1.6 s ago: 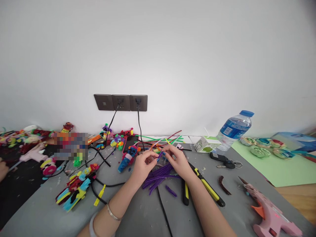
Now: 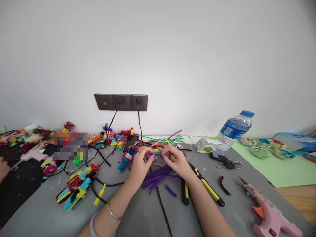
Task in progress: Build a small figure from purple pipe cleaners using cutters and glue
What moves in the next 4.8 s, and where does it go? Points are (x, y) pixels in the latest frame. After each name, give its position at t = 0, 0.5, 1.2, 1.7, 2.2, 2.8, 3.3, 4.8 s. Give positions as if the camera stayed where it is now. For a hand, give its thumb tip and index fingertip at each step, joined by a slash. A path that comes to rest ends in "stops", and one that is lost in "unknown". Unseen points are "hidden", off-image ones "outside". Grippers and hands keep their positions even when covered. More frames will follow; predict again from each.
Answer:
left hand: (152, 155)/(154, 154) (152, 155)/(153, 156) (153, 156)/(156, 155) (152, 155)/(154, 152) (152, 154)/(156, 150) (152, 154)/(157, 148) (153, 155)/(158, 148) (159, 159)/(159, 158)

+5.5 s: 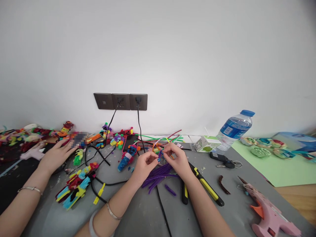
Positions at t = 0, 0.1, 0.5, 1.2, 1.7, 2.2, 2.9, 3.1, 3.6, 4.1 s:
right hand: (163, 152)/(164, 154) (163, 151)/(164, 154) (167, 146)/(165, 149) (163, 152)/(159, 153) (162, 153)/(159, 155) (161, 152)/(161, 157) (162, 152)/(162, 156) (162, 152)/(161, 155) (163, 153)/(163, 157) (160, 155)/(162, 155)

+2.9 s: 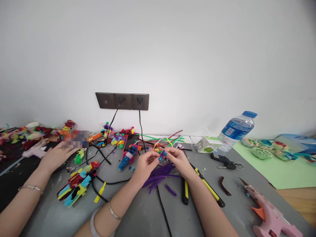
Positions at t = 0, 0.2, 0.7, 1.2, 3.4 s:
right hand: (163, 152)/(163, 156) (163, 152)/(162, 155) (164, 153)/(164, 157) (161, 155)/(163, 155) (262, 230)/(259, 222)

